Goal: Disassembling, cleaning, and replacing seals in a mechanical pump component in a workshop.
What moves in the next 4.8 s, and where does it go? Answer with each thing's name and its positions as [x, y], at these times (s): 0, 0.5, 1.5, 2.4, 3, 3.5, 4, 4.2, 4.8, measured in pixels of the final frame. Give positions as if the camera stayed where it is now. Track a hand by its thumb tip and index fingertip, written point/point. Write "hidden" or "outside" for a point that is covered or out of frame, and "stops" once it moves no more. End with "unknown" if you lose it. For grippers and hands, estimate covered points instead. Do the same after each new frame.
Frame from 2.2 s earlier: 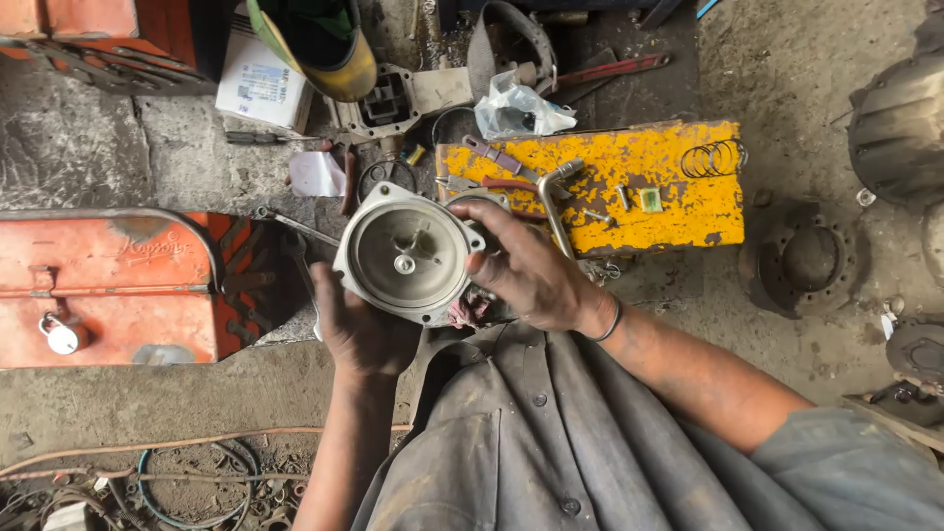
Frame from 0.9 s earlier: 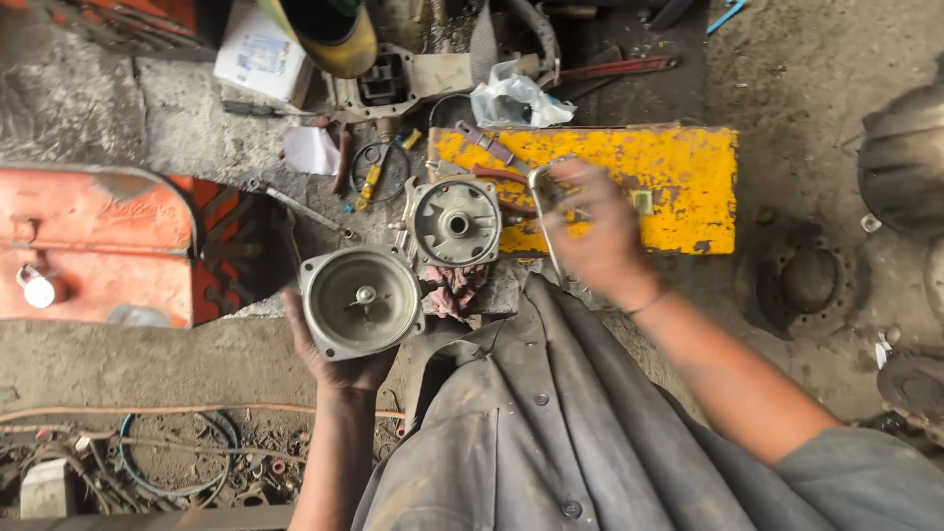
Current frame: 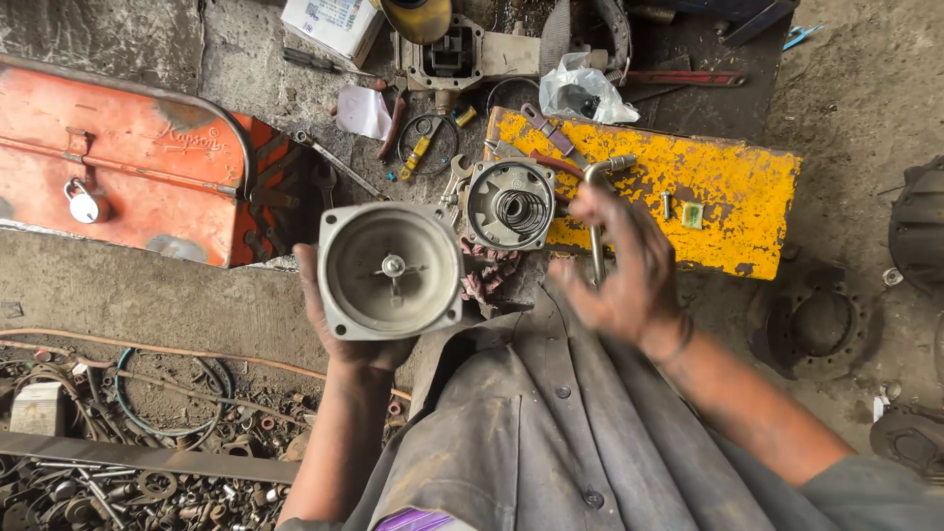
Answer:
domed metal pump cover: [391, 270] [578, 178] [626, 332] [516, 364] [460, 312] [549, 199] [539, 179] stops
left hand: [293, 253]/[380, 218] [411, 213]/[501, 137] [429, 294]/[424, 278] [440, 316]/[447, 281] [425, 286]/[449, 266] [545, 231]/[523, 181] [532, 206]/[483, 157] [536, 212]/[477, 153] [541, 217]/[494, 130]
right hand: [556, 258]/[590, 182] [593, 267]/[608, 219] [664, 343]/[647, 331] [547, 372]/[536, 374] [537, 304]/[507, 289] [590, 192]/[595, 155] [568, 171]/[566, 141] [565, 172]/[569, 136] [566, 183]/[581, 155]

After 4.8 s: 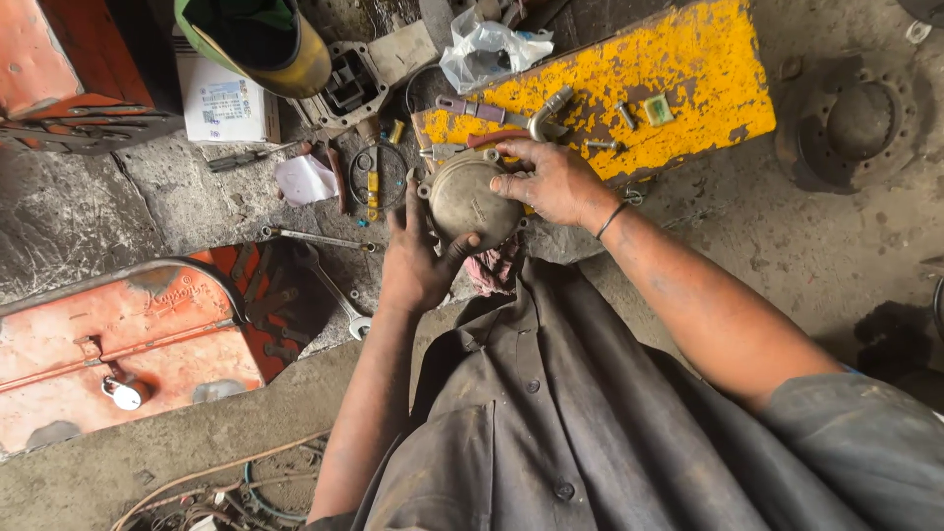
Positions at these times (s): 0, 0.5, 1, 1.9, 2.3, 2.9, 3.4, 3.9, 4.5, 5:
domed metal pump cover: [472, 201] [476, 208] [472, 208] [471, 202] [464, 206] [453, 222] [446, 212] [435, 209] [435, 213] [431, 218]
left hand: [482, 242]/[400, 181] [483, 254]/[412, 171] [479, 243]/[421, 179] [476, 239]/[419, 173] [474, 242]/[410, 172] [463, 268]/[384, 208] [464, 264]/[408, 208] [464, 253]/[403, 202] [459, 251]/[404, 205] [459, 249]/[398, 208]
right hand: [492, 192]/[496, 151] [496, 196]/[496, 161] [487, 191]/[496, 161] [486, 187]/[479, 153] [480, 190]/[505, 119] [430, 201]/[432, 169] [420, 185]/[416, 163] [414, 176]/[409, 165] [415, 175]/[412, 164] [416, 182]/[413, 169]

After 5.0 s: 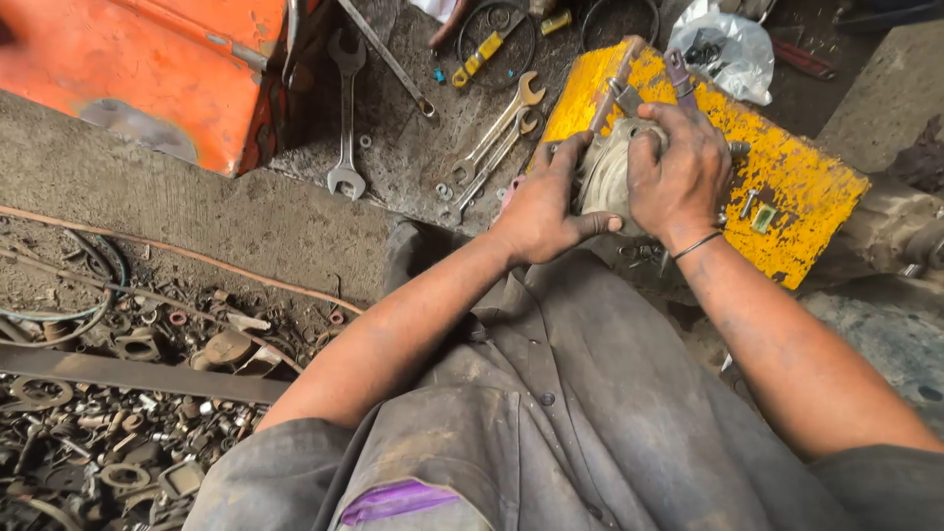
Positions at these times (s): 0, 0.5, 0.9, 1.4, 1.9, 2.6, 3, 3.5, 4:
domed metal pump cover: [614, 177] [618, 175] [616, 176] [622, 170] [629, 186] [646, 196] [656, 203] [657, 195] [650, 196]
left hand: [619, 231]/[582, 130] [619, 228]/[584, 137] [620, 231]/[581, 133] [452, 172]/[431, 159] [548, 168]/[543, 153] [630, 182]/[636, 164] [651, 175]/[641, 158] [684, 169]/[675, 141] [678, 169]/[666, 139]
right hand: [648, 139]/[645, 120] [658, 137]/[651, 120] [654, 136]/[650, 119] [671, 135]/[674, 107] [665, 160]/[681, 125] [671, 169]/[723, 117] [646, 222]/[703, 159] [639, 216]/[670, 147] [628, 236]/[667, 163]

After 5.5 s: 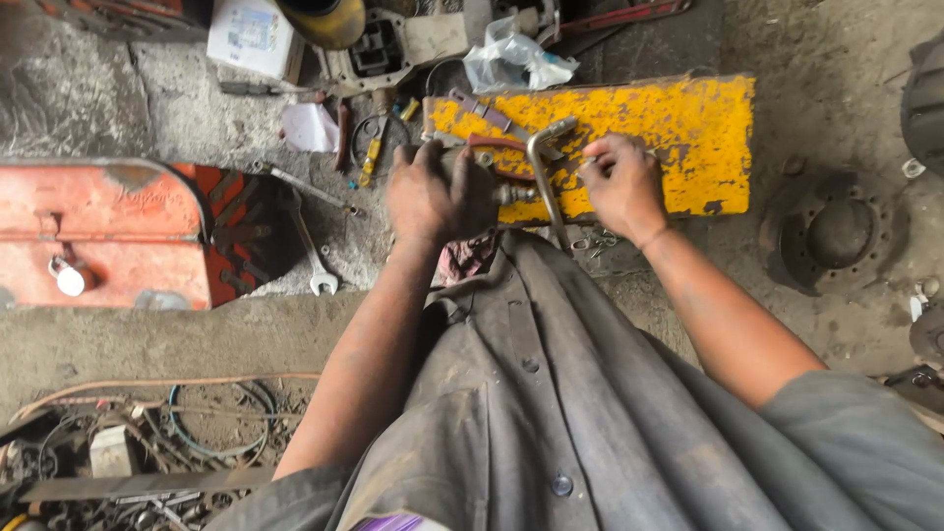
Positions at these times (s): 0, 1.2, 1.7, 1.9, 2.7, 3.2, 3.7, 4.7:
short steel bolt: [595, 172] [595, 172] [595, 172] [595, 172] [595, 172] [574, 160] hidden hidden
left hand: [468, 151]/[437, 140] [465, 152]/[434, 141] [467, 152]/[433, 142] [466, 151]/[433, 141] [468, 153]/[432, 140] [468, 154]/[388, 119] [461, 163]/[363, 122] [457, 166]/[366, 119]
right hand: [586, 166]/[586, 156] [488, 246]/[487, 220] [485, 236]/[495, 222] [485, 247]/[498, 222] [500, 242]/[515, 228] [583, 163]/[586, 157] [412, 137]/[409, 142] [407, 145]/[404, 141]

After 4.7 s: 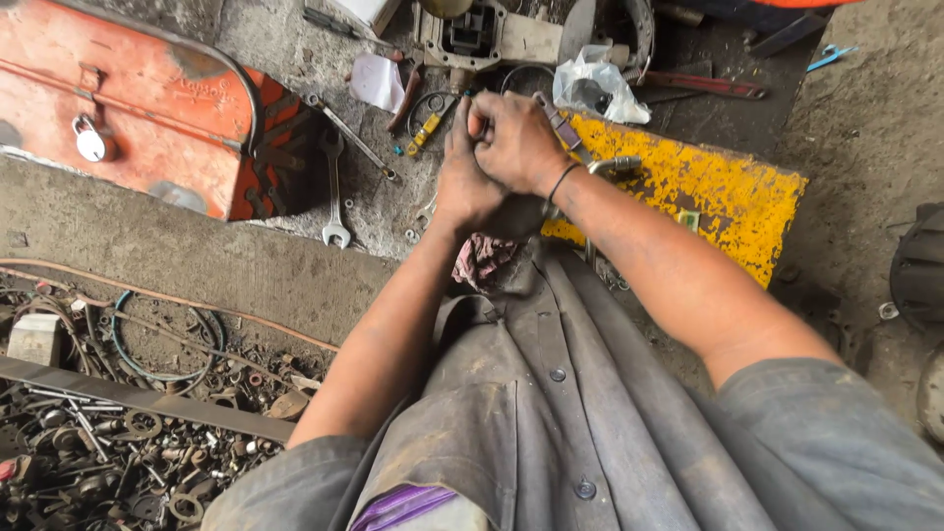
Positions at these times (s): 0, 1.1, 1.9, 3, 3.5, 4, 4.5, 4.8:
domed metal pump cover: [513, 209] [507, 208] [505, 194] [496, 186] [493, 182] [484, 180] stops
left hand: [521, 172]/[453, 95] [530, 206]/[483, 145] [534, 204]/[484, 143] [529, 202]/[485, 141] [527, 206]/[483, 141] [525, 190]/[474, 132] [532, 196]/[474, 128] [530, 195]/[475, 128]
right hand: [484, 135]/[483, 130] [497, 172]/[486, 157] [484, 170]/[512, 144] [500, 175]/[509, 165] [488, 167]/[494, 159] [472, 147]/[496, 143] [481, 155]/[498, 142] [473, 152]/[502, 147]

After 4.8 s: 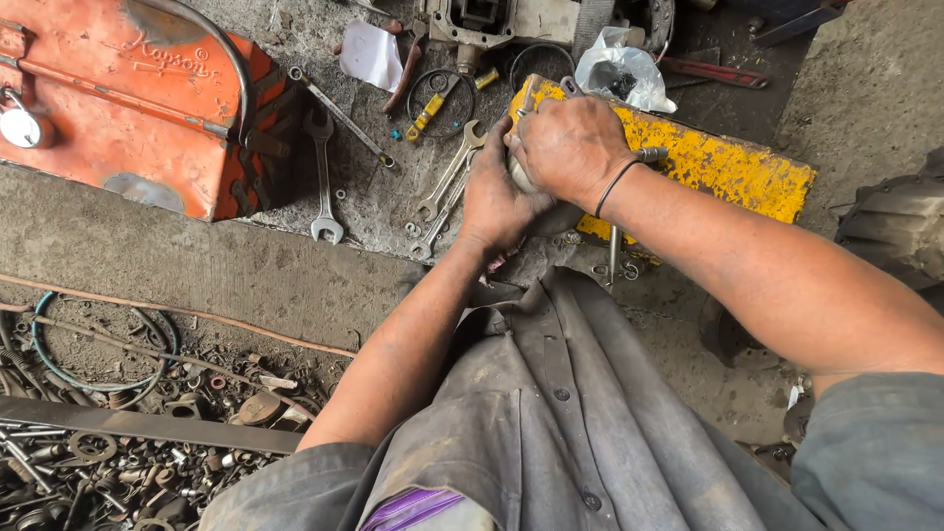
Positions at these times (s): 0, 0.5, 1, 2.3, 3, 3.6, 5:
domed metal pump cover: [527, 173] [526, 175] [555, 185] [568, 189] [580, 192] [580, 192] [541, 190]
L-shaped socket wrench: [614, 248] [614, 248] [614, 248] [674, 192] [556, 328] [629, 305] [598, 158]
left hand: [564, 194]/[504, 116] [562, 192]/[501, 118] [566, 193]/[509, 122] [572, 186]/[522, 119] [528, 329]/[524, 297] [549, 302]/[545, 282] [549, 189]/[489, 102]
right hand: [509, 144]/[537, 141] [509, 147]/[536, 144] [606, 103]/[618, 112] [649, 226]/[653, 232] [549, 340]/[564, 351] [788, 339]/[679, 355] [672, 100]/[637, 138]

